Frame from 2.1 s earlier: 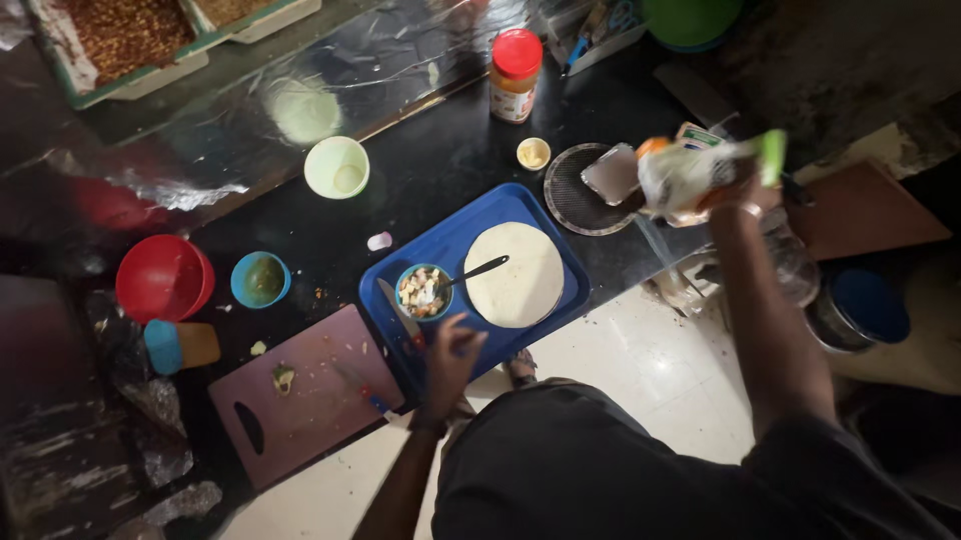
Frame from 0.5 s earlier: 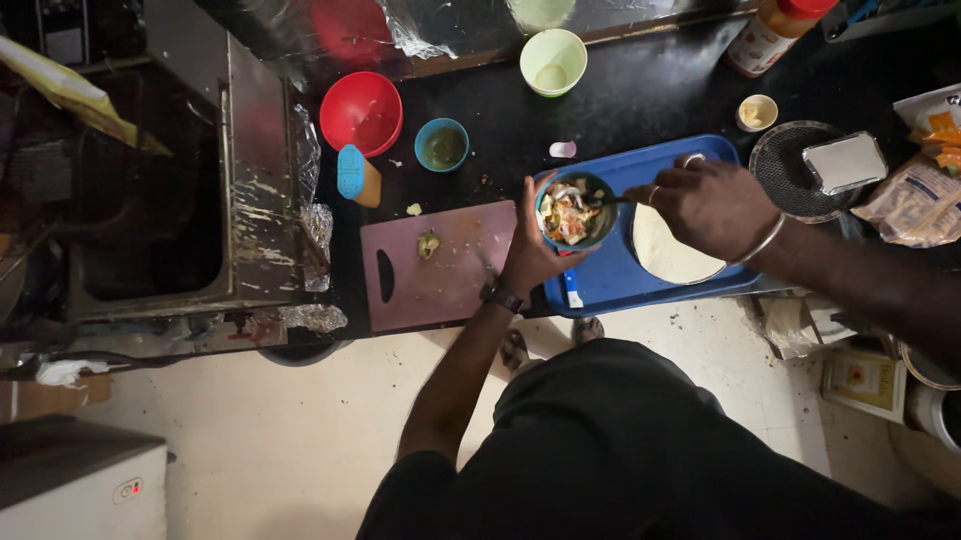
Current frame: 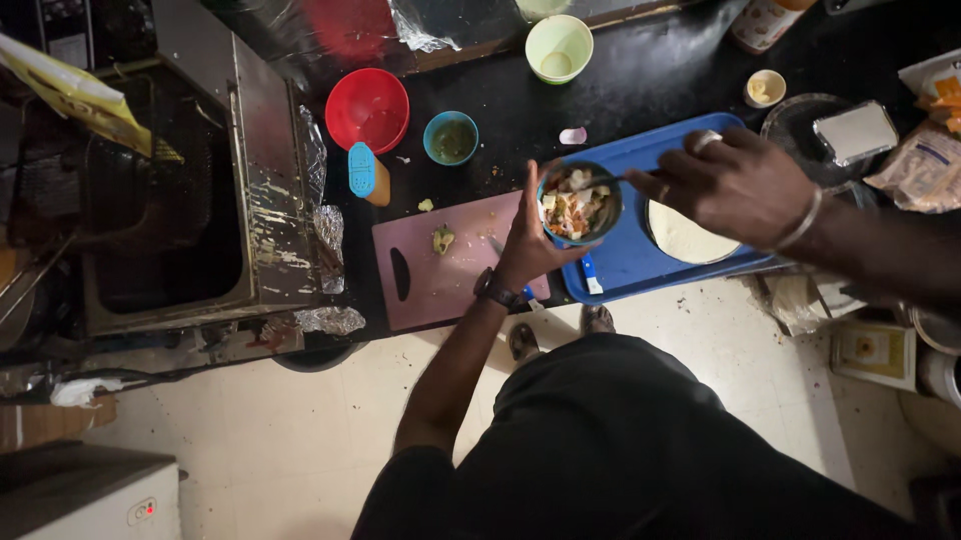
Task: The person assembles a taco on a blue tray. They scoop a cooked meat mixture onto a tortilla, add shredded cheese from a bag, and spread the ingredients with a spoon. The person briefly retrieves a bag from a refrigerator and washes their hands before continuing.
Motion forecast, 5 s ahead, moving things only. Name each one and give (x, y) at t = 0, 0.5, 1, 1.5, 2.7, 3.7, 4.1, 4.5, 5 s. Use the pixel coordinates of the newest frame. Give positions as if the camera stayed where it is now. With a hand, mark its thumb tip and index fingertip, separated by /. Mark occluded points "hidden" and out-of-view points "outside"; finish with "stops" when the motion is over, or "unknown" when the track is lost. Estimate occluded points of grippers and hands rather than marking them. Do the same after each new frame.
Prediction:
small teal mixing bowl: (578, 204) (604, 192) (636, 192) (638, 188) (670, 186) (680, 208) (684, 222) (696, 205) (710, 204)
black spoon: (604, 181) (643, 217) (657, 221) (672, 219) (681, 224) (707, 198) (711, 187) (731, 187) (710, 229)
left hand: (597, 244)/(527, 161) (626, 231)/(562, 145) (641, 236)/(590, 142) (647, 233)/(588, 134) (668, 236)/(631, 138) (671, 257)/(636, 147) (666, 269)/(647, 155) (689, 254)/(654, 139) (705, 248)/(682, 150)
right hand: (680, 182)/(629, 168) (667, 231)/(660, 218) (683, 245)/(678, 228) (716, 253)/(692, 219) (707, 242)/(696, 228) (761, 221)/(720, 192) (777, 194)/(733, 185) (805, 212)/(739, 173) (734, 244)/(730, 244)

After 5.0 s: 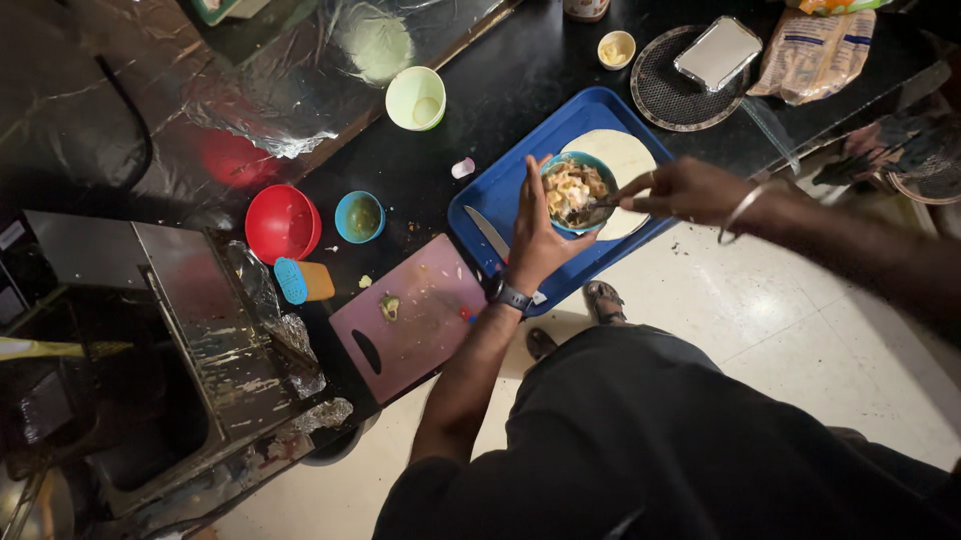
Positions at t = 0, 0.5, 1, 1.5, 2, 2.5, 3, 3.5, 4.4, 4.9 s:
small teal mixing bowl: (577, 192) (568, 187) (588, 179) (594, 183) (573, 185) (573, 184) (591, 178) (589, 176) (606, 175) (591, 163)
black spoon: (602, 206) (609, 176) (621, 158) (609, 214) (620, 190) (604, 190) (629, 196) (628, 186) (642, 145) (626, 184)
left hand: (600, 228)/(523, 158) (593, 223)/(503, 170) (607, 221)/(546, 149) (611, 222)/(558, 160) (598, 218)/(521, 164) (598, 218)/(517, 166) (611, 212)/(551, 152) (610, 211)/(530, 161) (634, 215)/(539, 147) (585, 203)/(560, 143)
right hand: (628, 211)/(632, 209) (662, 212)/(629, 186) (677, 180)/(659, 165) (637, 213)/(624, 228) (664, 213)/(646, 197) (656, 204)/(613, 181) (656, 188)/(645, 189) (670, 204)/(649, 189) (698, 151)/(663, 138) (655, 179)/(645, 187)

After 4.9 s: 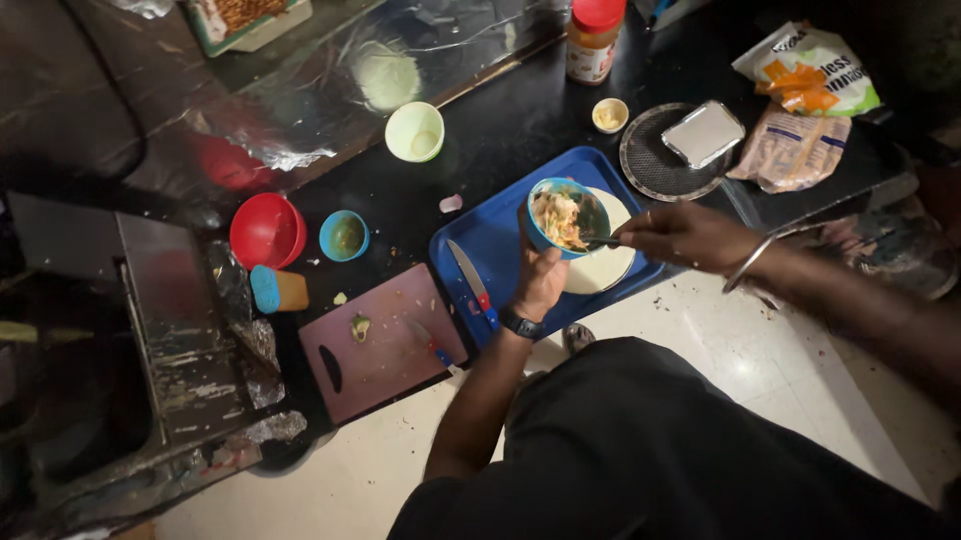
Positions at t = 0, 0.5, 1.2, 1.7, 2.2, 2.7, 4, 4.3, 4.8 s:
small teal mixing bowl: (566, 218) (529, 220) (528, 234) (546, 229) (552, 231) (550, 225) (566, 226) (571, 233) (568, 221)
black spoon: (599, 241) (560, 250) (563, 236) (568, 261) (556, 259) (566, 262) (574, 248) (601, 213) (588, 245)
left hand: (554, 256)/(540, 193) (486, 227)/(522, 198) (492, 222)/(533, 209) (498, 211)/(549, 202) (501, 204)/(560, 206) (511, 210)/(548, 196) (520, 201)/(570, 200) (532, 201)/(575, 199) (526, 209)/(555, 192)
right hand: (626, 241)/(617, 246) (598, 275)/(583, 251) (602, 269)/(585, 246) (589, 286)/(591, 271) (599, 288)/(570, 254) (589, 271)/(583, 259) (622, 279)/(587, 243) (645, 247)/(615, 209) (601, 263)/(595, 249)

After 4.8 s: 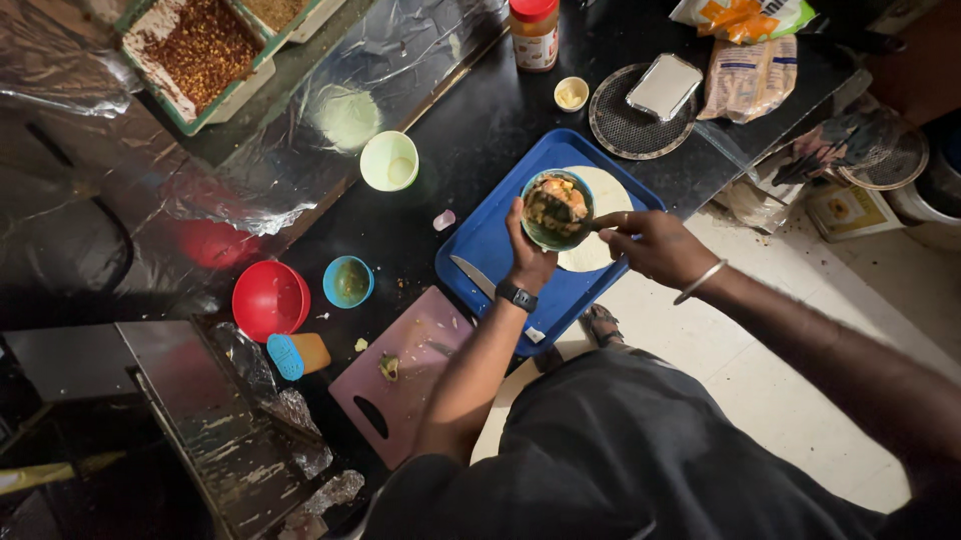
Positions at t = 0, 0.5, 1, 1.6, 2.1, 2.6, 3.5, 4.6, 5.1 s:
small teal mixing bowl: (556, 208) (544, 211) (553, 215) (553, 210) (551, 214) (560, 206) (553, 196) (530, 222) (524, 227)
black spoon: (586, 225) (576, 228) (573, 187) (575, 227) (583, 198) (586, 188) (589, 222) (617, 209) (612, 245)
left hand: (513, 209)/(535, 185) (499, 206)/(541, 190) (505, 197)/(543, 187) (512, 202)/(540, 183) (517, 198)/(539, 187) (538, 186)/(554, 181) (534, 175)/(543, 171) (514, 199)/(523, 197) (504, 205)/(515, 204)
right hand: (603, 237)/(593, 227) (617, 242)/(585, 223) (628, 200)/(587, 182) (591, 244)/(582, 232) (621, 210)/(598, 197) (619, 201)/(587, 186) (597, 232)/(592, 221) (646, 223)/(630, 213) (647, 265)/(623, 246)

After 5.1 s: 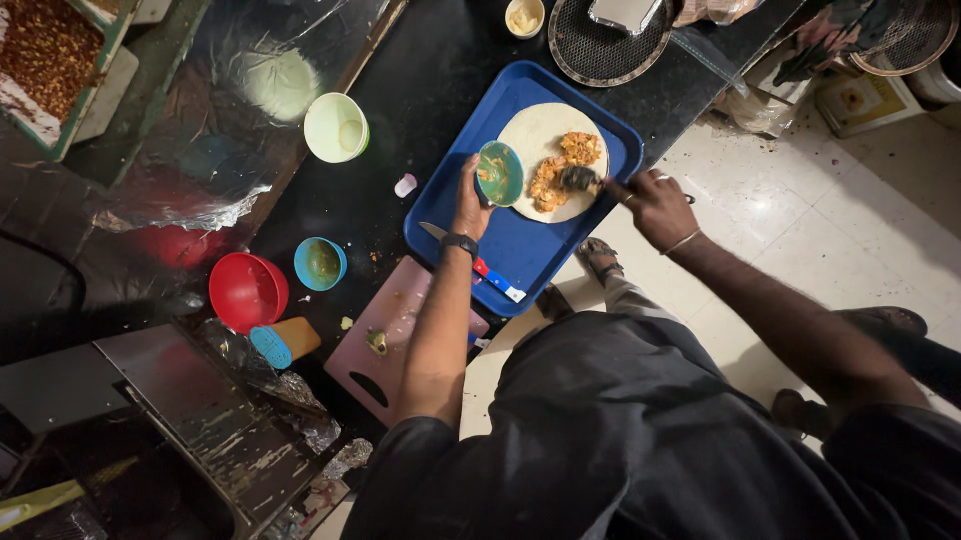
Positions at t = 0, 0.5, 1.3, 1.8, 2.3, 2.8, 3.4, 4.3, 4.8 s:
small teal mixing bowl: (497, 174) (496, 176) (501, 173) (521, 171) (478, 189) (369, 206) (364, 212) (353, 231) (353, 231)
black spoon: (595, 181) (583, 165) (530, 169) (544, 145) (572, 179) (574, 207) (574, 190) (579, 137) (585, 163)
round tortilla: (553, 162) (553, 162) (553, 162) (553, 162) (553, 162) (553, 162) (553, 162) (533, 159) (558, 168)
left hand: (470, 154)/(486, 149) (466, 159)/(486, 151) (456, 154)/(501, 147) (487, 146)/(516, 134) (444, 183)/(465, 167) (335, 215)/(352, 192) (335, 211)/(342, 202) (493, 162)/(478, 157) (530, 203)/(522, 195)
right hand: (634, 199)/(606, 181) (608, 192)/(592, 172) (574, 203)/(547, 172) (590, 165)/(564, 155) (603, 204)/(583, 188) (609, 227)/(581, 203) (612, 201)/(586, 189) (621, 141)/(589, 136) (638, 165)/(606, 155)

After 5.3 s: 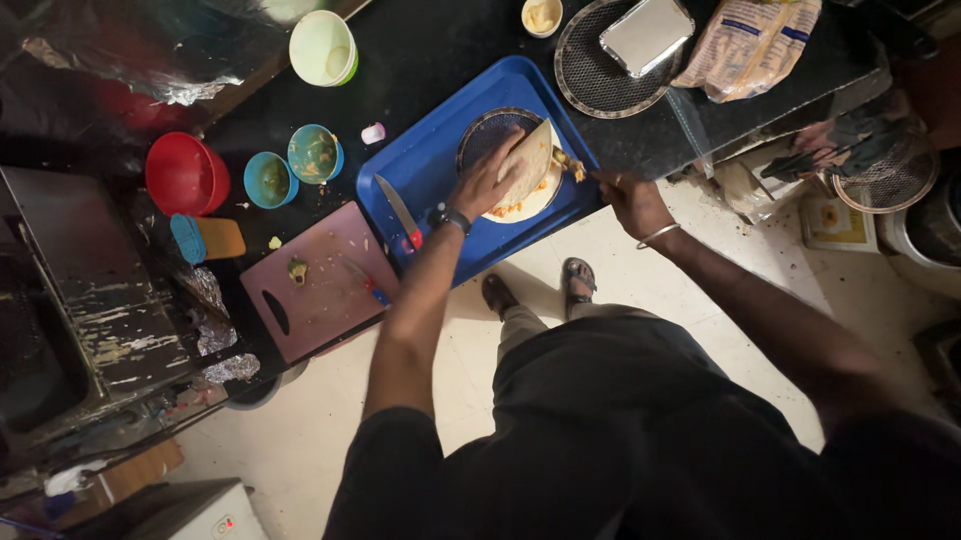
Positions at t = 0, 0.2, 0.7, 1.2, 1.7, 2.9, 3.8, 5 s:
black spoon: (580, 168) (563, 154) (562, 146) (532, 197) (531, 193) (577, 143) (527, 210) (566, 165)
left hand: (526, 172)/(520, 132) (507, 180)/(501, 125) (490, 145)/(493, 130) (491, 151)/(496, 155) (493, 153)/(497, 160) (502, 174)/(505, 175) (495, 163)/(499, 157) (481, 166)/(488, 169)
right hand: (604, 189)/(594, 172) (589, 175)/(581, 157) (597, 182)/(576, 157) (567, 221)/(544, 201) (567, 208)/(539, 195) (614, 169)/(588, 149) (564, 225)/(542, 209) (606, 188)/(582, 168)

